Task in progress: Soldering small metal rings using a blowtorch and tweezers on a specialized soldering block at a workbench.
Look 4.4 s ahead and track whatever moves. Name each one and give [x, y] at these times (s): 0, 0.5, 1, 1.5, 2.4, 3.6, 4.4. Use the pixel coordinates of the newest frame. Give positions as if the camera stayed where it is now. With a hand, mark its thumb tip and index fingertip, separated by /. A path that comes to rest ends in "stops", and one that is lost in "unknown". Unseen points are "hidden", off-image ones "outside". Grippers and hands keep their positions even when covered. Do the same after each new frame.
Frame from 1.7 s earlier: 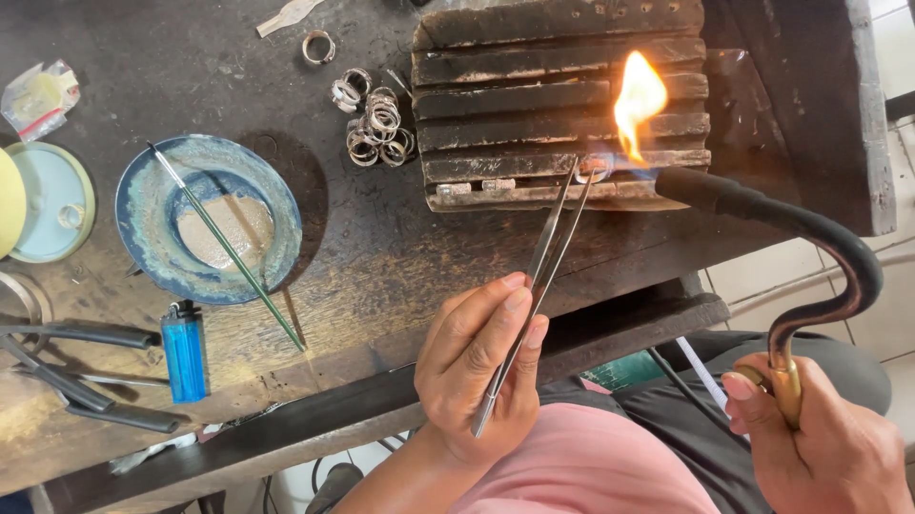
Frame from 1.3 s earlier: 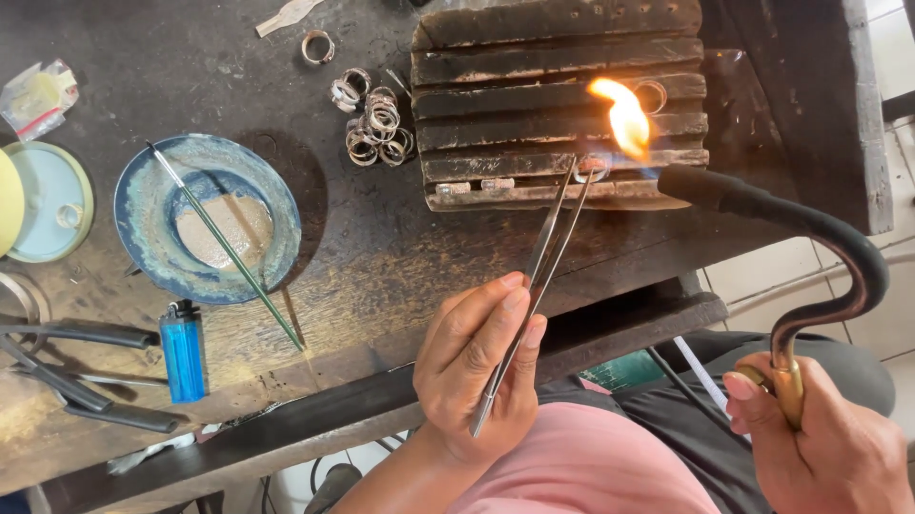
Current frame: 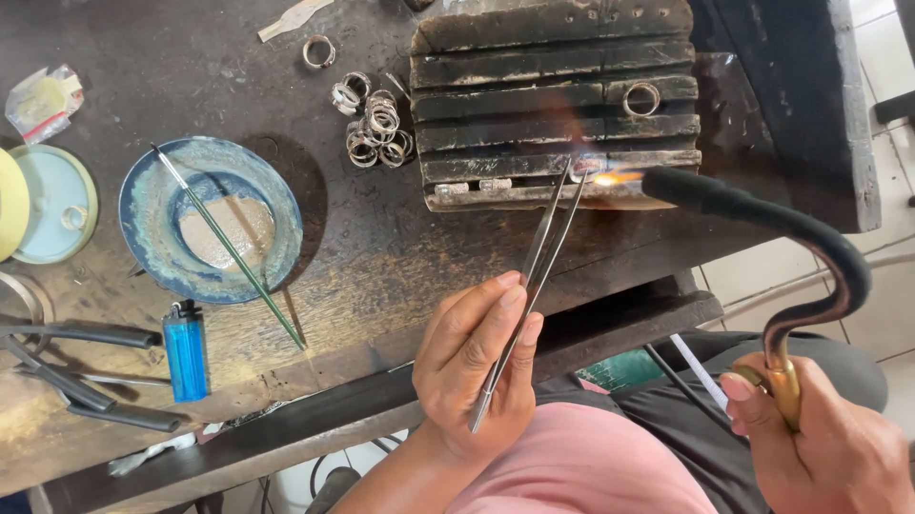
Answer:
curved blowtorch: [836, 246] [849, 241] [849, 243] [847, 248] [855, 248] [858, 240] [845, 243]
right hand: [742, 384]/[746, 378] [745, 384]/[745, 385] [745, 385]/[747, 383] [743, 391]/[744, 386] [744, 386]/[743, 382] [805, 406]/[823, 393] [765, 391]/[767, 400]

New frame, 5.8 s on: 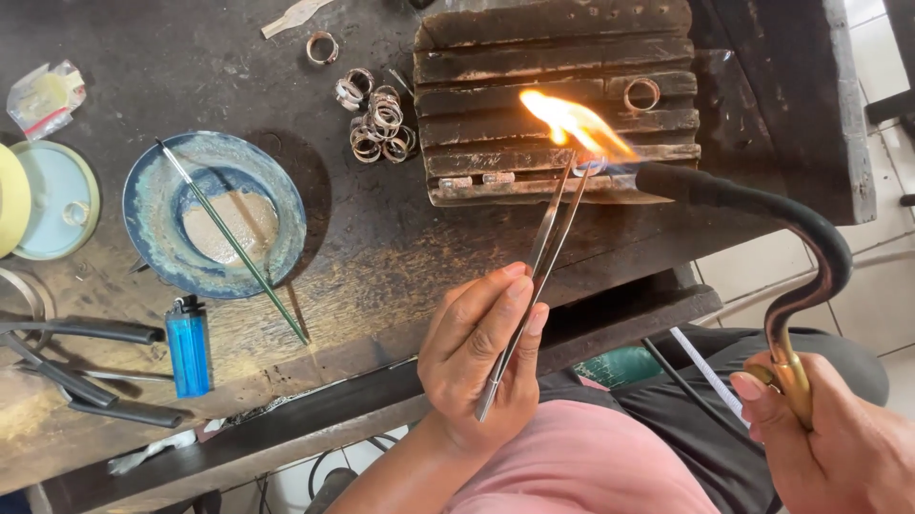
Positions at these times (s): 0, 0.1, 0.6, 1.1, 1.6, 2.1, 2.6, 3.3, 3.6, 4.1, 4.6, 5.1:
metal tweezers: [533, 286] [533, 284] [535, 286] [524, 299] [518, 306] [514, 289] [521, 291] [526, 278] [526, 281] [524, 286] [530, 285] [532, 277]
curved blowtorch: [821, 231] [828, 223] [817, 226] [843, 203] [804, 210] [767, 201] [815, 190] [852, 206] [860, 211] [809, 183] [834, 194] [842, 216]
left hand: [536, 311]/[527, 291] [536, 309]/[527, 290] [538, 311]/[528, 290] [520, 325]/[511, 304] [516, 331]/[507, 310] [509, 318]/[500, 295] [518, 319]/[509, 296] [525, 308]/[515, 281] [526, 311]/[516, 284] [524, 312]/[516, 289] [533, 309]/[521, 287] [535, 302]/[524, 281]
right hand: [754, 381]/[755, 383] [757, 374]/[761, 382] [753, 379]/[756, 389] [792, 381]/[792, 393] [841, 379]/[861, 384] [806, 371]/[840, 379] [813, 379]/[821, 384] [801, 385]/[807, 400] [793, 390]/[798, 395] [749, 378]/[780, 377] [767, 378]/[764, 383] [765, 388]/[771, 385]

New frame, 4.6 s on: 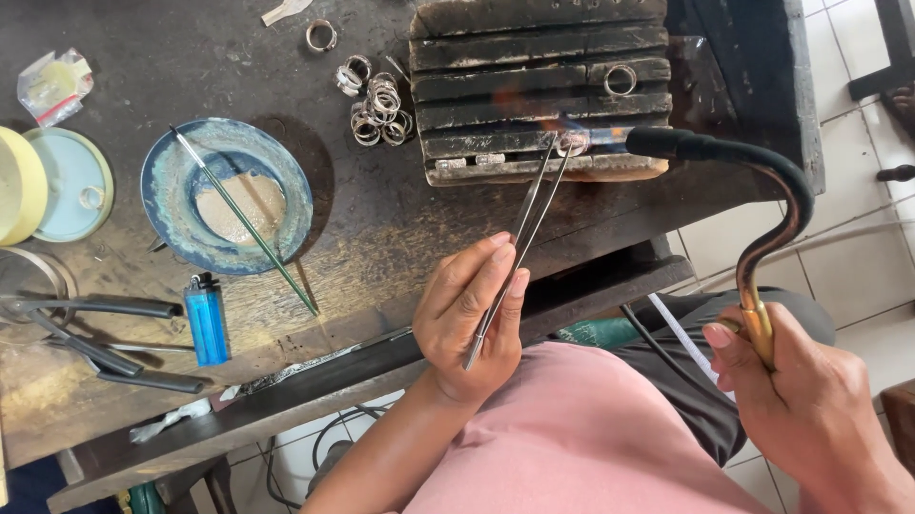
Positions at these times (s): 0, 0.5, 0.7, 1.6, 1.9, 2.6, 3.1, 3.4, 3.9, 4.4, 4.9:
curved blowtorch: [786, 171] [794, 191] [798, 192] [804, 196] [797, 199] [795, 198] [795, 198] [799, 198] [841, 185] [804, 203] [805, 202]
right hand: [726, 335]/[724, 340] [724, 344]/[730, 342] [720, 336]/[725, 342] [724, 337]/[725, 348] [725, 342]/[725, 351] [721, 339]/[722, 347] [722, 338]/[722, 350] [721, 340]/[722, 350] [740, 335]/[738, 353] [726, 343]/[729, 353] [727, 343]/[727, 357]

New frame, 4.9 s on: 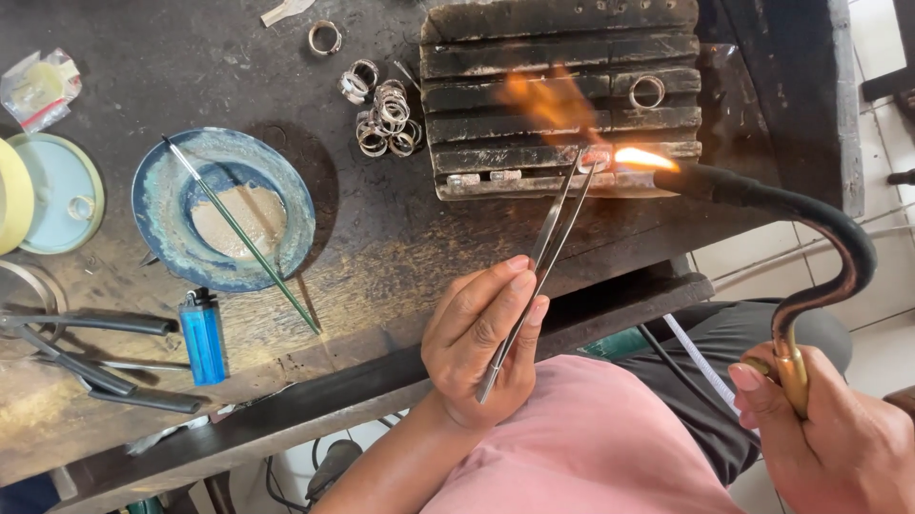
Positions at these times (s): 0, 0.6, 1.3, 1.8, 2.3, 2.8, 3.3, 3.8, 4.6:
curved blowtorch: [844, 227] [851, 230] [845, 230] [842, 229] [844, 230] [850, 232] [861, 229] [863, 230] [902, 168]
right hand: [753, 373]/[753, 386] [754, 370]/[753, 386] [753, 371]/[750, 383] [754, 371]/[751, 383] [751, 371]/[751, 382] [752, 370]/[751, 382] [757, 367]/[753, 383] [756, 369]/[753, 383] [776, 343]/[767, 359]

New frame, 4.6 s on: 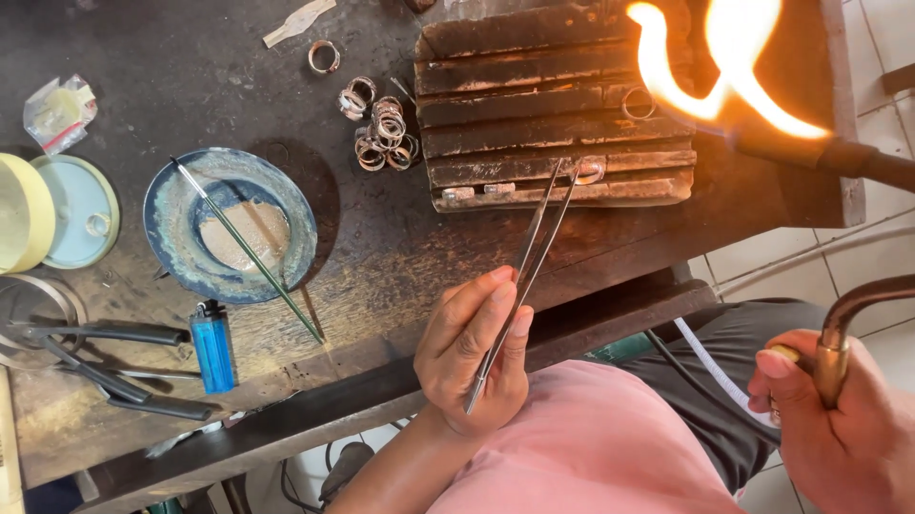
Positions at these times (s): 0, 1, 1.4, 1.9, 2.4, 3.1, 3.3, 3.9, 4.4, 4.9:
metal tweezers: [520, 288] [523, 288] [512, 288] [508, 299] [516, 301] [516, 295] [512, 302] [519, 310] [569, 270] [572, 264]
curved blowtorch: [901, 174] [875, 210] [885, 195] [850, 216] [889, 194] [860, 207] [820, 218] [819, 199] outside outside
silver ring: [589, 170] [584, 172] [583, 174] [584, 182] [586, 181] [578, 177] [581, 181] [583, 181] [631, 142] [648, 121]
left hand: [523, 314]/[510, 293] [526, 310]/[517, 291] [516, 310]/[503, 289] [511, 319]/[501, 296] [521, 321]/[509, 301] [516, 315]/[510, 294] [513, 323]/[507, 302] [519, 331]/[513, 309] [576, 280]/[578, 262] [580, 270]/[572, 250]
right hand: [774, 351]/[767, 367] [754, 359]/[754, 366] [755, 353]/[754, 372] [748, 373]/[750, 384] [757, 356]/[757, 364] [750, 361]/[751, 368] [738, 368]/[741, 370] [740, 350]/[743, 352] [787, 336]/[782, 350] [795, 354]/[789, 360]

